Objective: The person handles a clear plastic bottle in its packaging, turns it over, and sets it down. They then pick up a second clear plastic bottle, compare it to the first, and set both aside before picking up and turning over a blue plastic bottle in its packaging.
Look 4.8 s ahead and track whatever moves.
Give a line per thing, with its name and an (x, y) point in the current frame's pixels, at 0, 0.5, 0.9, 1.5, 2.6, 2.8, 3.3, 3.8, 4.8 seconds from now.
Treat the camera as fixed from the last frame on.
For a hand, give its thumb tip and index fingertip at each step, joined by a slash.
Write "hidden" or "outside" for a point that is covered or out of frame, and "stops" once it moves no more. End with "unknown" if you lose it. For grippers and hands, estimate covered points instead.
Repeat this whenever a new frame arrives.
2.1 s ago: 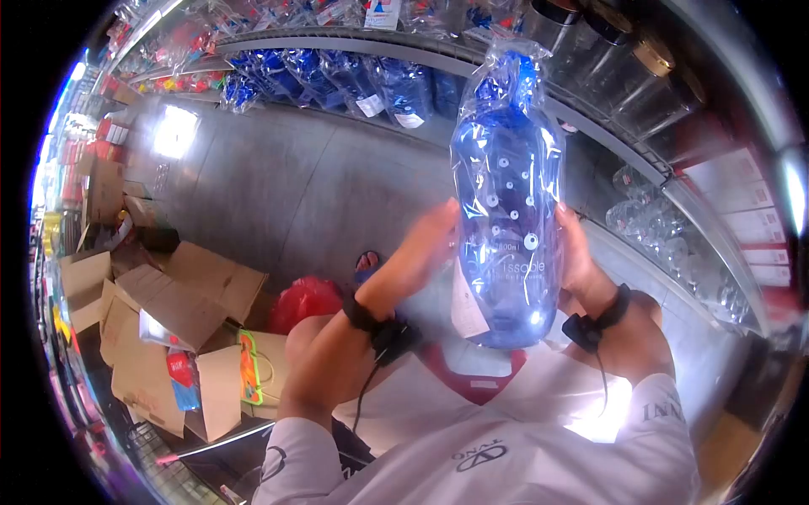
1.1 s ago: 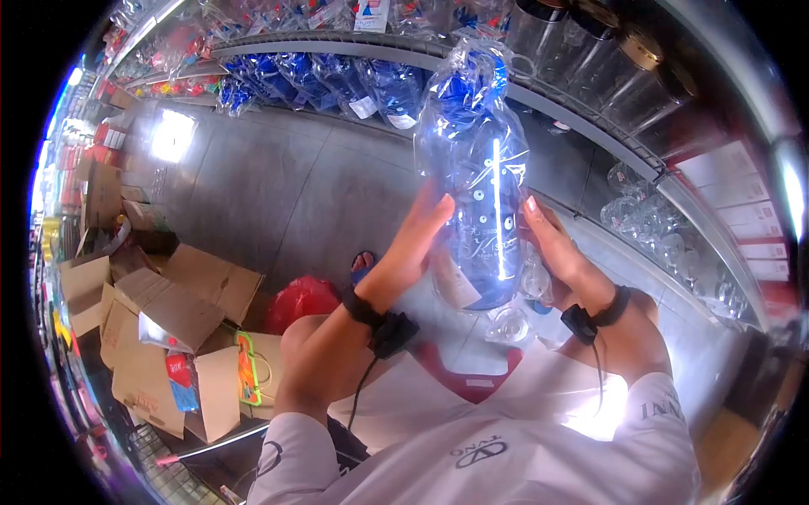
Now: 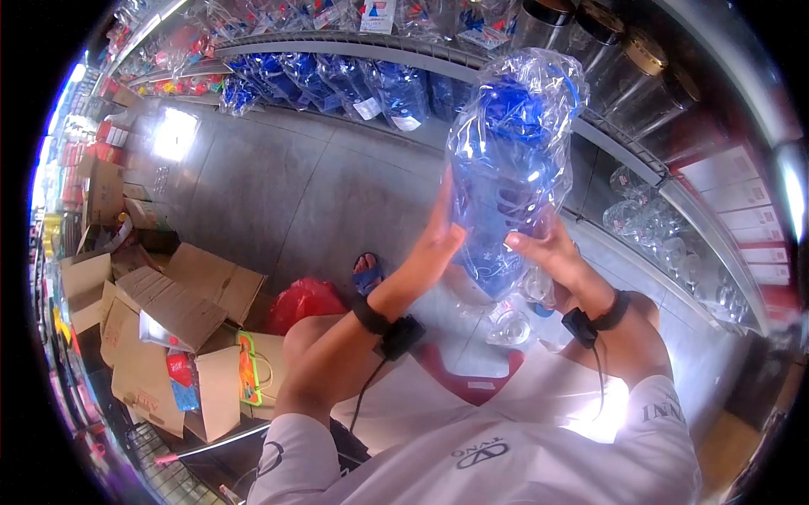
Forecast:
blue plastic bottle in clear wrap: (508, 187) (501, 203) (500, 199) (496, 205) (515, 201) (529, 214) (502, 220) (482, 253) (481, 254)
left hand: (462, 226)/(451, 172) (462, 214)/(453, 171) (460, 215)/(455, 171) (450, 206)/(438, 170) (497, 265)/(463, 179) (509, 276)/(483, 191) (469, 201)/(464, 175) (454, 211)/(453, 193) (454, 210)/(450, 187)
right hand: (506, 237)/(512, 192) (533, 208)/(513, 202) (526, 215)/(514, 202) (521, 230)/(506, 204) (567, 198)/(571, 163) (567, 196)/(580, 181) (505, 216)/(536, 200) (491, 239)/(512, 219) (489, 256)/(515, 238)

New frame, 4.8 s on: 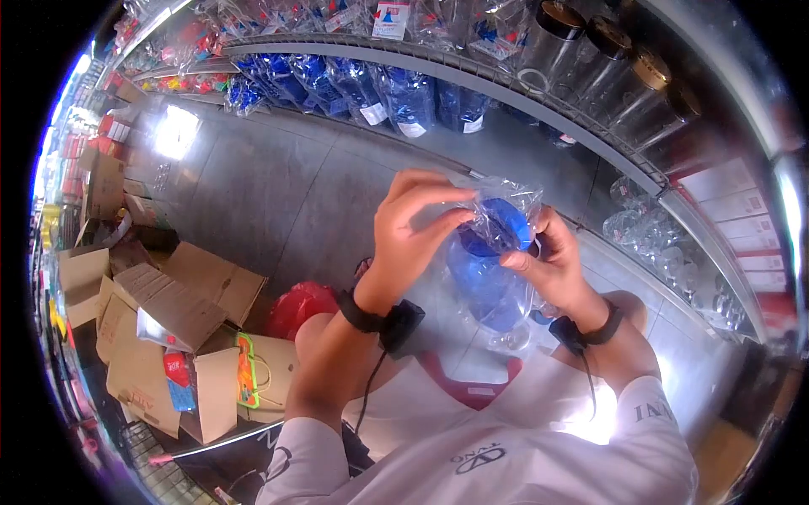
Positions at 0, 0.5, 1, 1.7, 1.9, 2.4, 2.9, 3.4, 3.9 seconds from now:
blue plastic bottle in clear wrap: (493, 259) (501, 243) (505, 230) (456, 233) (463, 267) (425, 324) (433, 316) (423, 265) (426, 271)
left hand: (468, 216)/(465, 193) (446, 211)/(439, 207) (468, 246)/(453, 201) (410, 199)/(407, 200) (407, 217)/(404, 215) (415, 265)/(416, 228) (434, 255)/(436, 238) (415, 234)/(415, 223) (411, 223)/(410, 212)
right hand: (500, 261)/(525, 244) (523, 239)/(544, 228) (524, 253)/(553, 241) (550, 219)/(561, 215) (542, 242)/(552, 236) (495, 287)/(506, 264) (483, 282)/(480, 267) unknown

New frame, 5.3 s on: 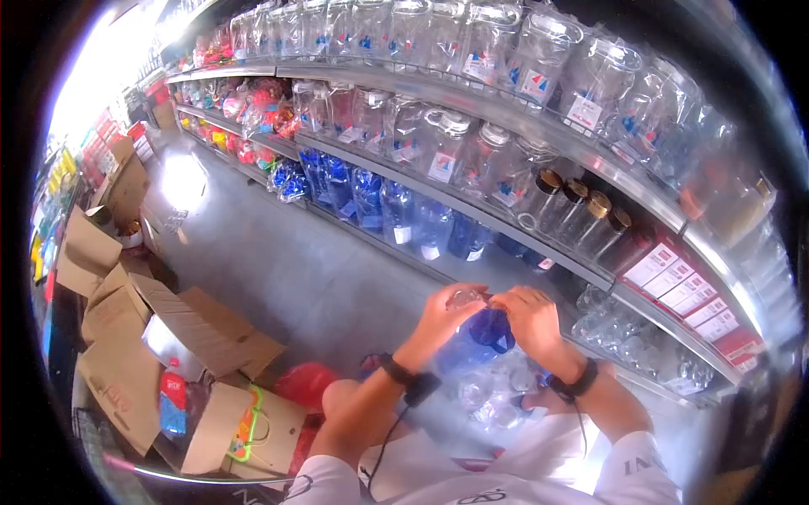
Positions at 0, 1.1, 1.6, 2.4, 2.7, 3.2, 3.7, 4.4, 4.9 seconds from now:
blue plastic bottle in clear wrap: (475, 338) (488, 335) (477, 331) (473, 333) (475, 332) (469, 334) (465, 329) (492, 321) (513, 299)
left hand: (480, 303)/(484, 293) (482, 300)/(484, 302) (463, 296)/(464, 289) (459, 287)/(466, 287) (459, 287)/(468, 285) (445, 278)/(453, 281) (423, 275)/(433, 279) (471, 293)/(462, 262) (503, 328)/(492, 282)
right hand: (504, 308)/(499, 303) (535, 307)/(532, 303) (536, 313)/(543, 313) (530, 301)/(529, 290) (534, 296)/(530, 311) (518, 313)/(518, 297) (469, 359)/(490, 316) (523, 318)/(496, 318) (535, 313)/(549, 285)

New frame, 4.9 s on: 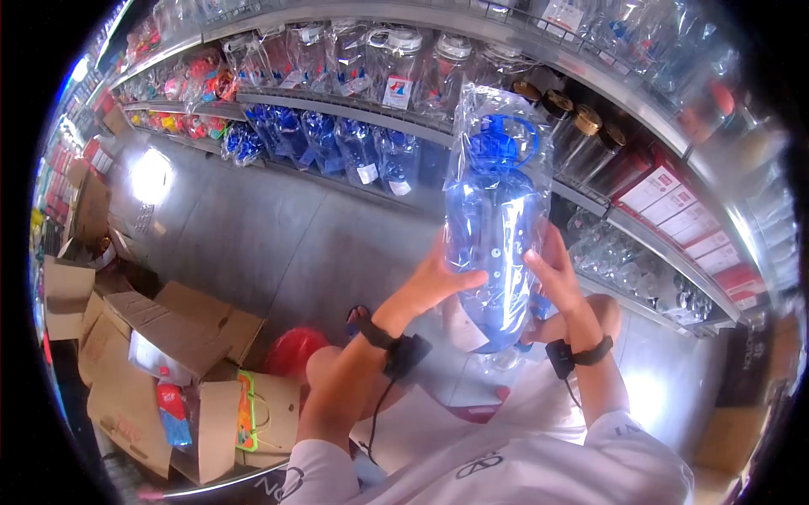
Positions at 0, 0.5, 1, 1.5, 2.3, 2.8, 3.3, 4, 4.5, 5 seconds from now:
blue plastic bottle in clear wrap: (496, 237) (525, 214) (534, 210) (469, 265) (462, 285) (466, 287) (480, 309) (463, 325) (470, 297) (499, 229)
left hand: (487, 276)/(467, 218) (497, 293)/(479, 236) (497, 305)/(525, 295) (451, 263)/(431, 210) (426, 247)/(409, 221) (459, 277)/(439, 217) (467, 294)/(444, 272) (456, 247)/(456, 232) (459, 248)/(454, 237) (489, 243)/(488, 224)
right hand: (524, 253)/(538, 216) (530, 235)/(551, 218) (586, 217)/(578, 215) (520, 248)/(521, 252) (507, 257)/(506, 242) (515, 261)/(512, 230) (517, 267)/(515, 231) (494, 258)/(495, 253) (498, 263)/(505, 231) (484, 264)/(514, 204)

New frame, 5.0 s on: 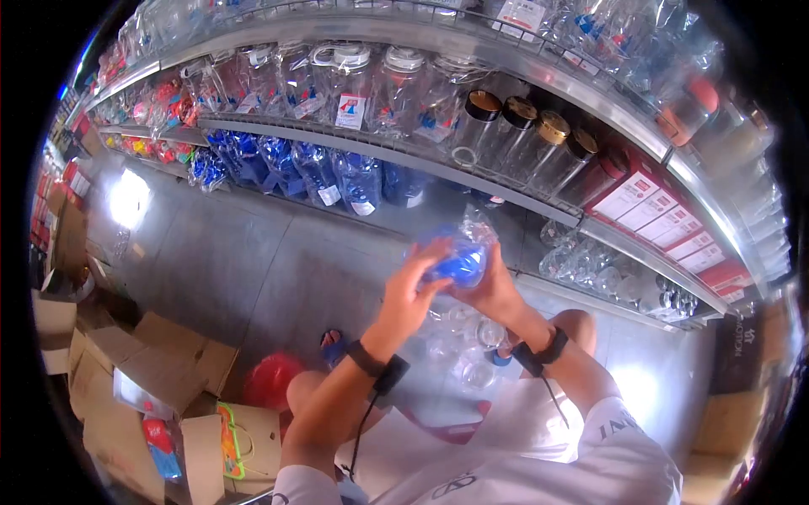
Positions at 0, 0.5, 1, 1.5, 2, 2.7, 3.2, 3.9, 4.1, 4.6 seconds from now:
blue plastic bottle in clear wrap: (455, 259) (501, 224) (506, 222) (504, 216) (500, 223) (501, 217) (486, 215) (487, 215) (487, 213) (491, 210)
left hand: (444, 276)/(442, 255) (499, 254)/(498, 226) (468, 243)/(465, 226) (442, 245)/(438, 230) (435, 248)/(432, 232) (437, 256)/(434, 240) (434, 270)/(429, 253) (441, 276)/(438, 258) (443, 275)/(440, 257) (474, 313)/(471, 300)
right hand: (442, 296)/(472, 229) (499, 249)/(512, 217) (511, 239)/(524, 219) (503, 228)/(525, 212) (522, 224)/(533, 227) (544, 207)/(555, 203) (505, 195)/(514, 185) (480, 220)/(511, 210) (483, 215)/(512, 206) (481, 244)/(486, 243)

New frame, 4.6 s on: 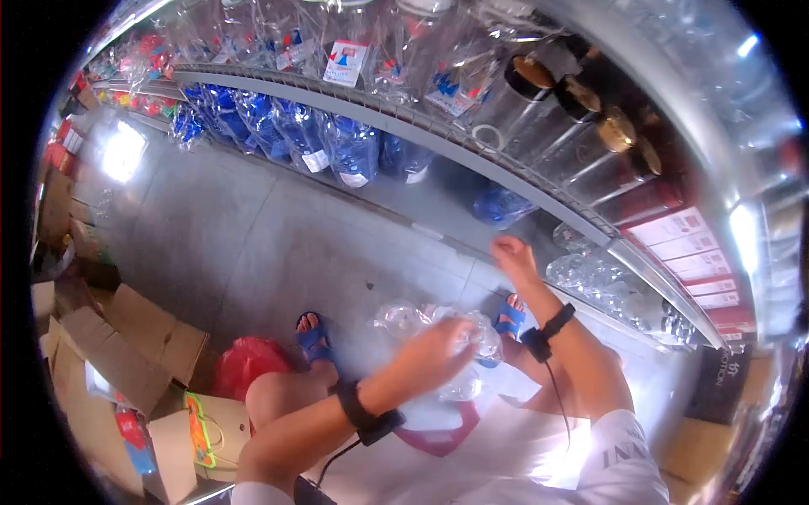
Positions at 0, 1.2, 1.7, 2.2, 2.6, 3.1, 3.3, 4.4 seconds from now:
blue plastic bottle in clear wrap: (406, 159) (406, 159) (406, 159) (406, 159) (406, 159) (406, 159) (406, 159) (423, 165)
left hand: (475, 352)/(472, 330) (598, 503)/(603, 491) (386, 299)/(381, 289) (419, 261)/(414, 253) (436, 214)/(429, 205) (388, 218)/(385, 214) (358, 208)/(359, 204) (349, 215)/(350, 209)
right hand: (490, 246)/(495, 243) (643, 425)/(634, 416) (496, 304)/(497, 294) (476, 290)/(482, 281) (456, 275)/(462, 263) (453, 236)/(467, 223) (427, 175)/(451, 164) (448, 183)/(456, 187)

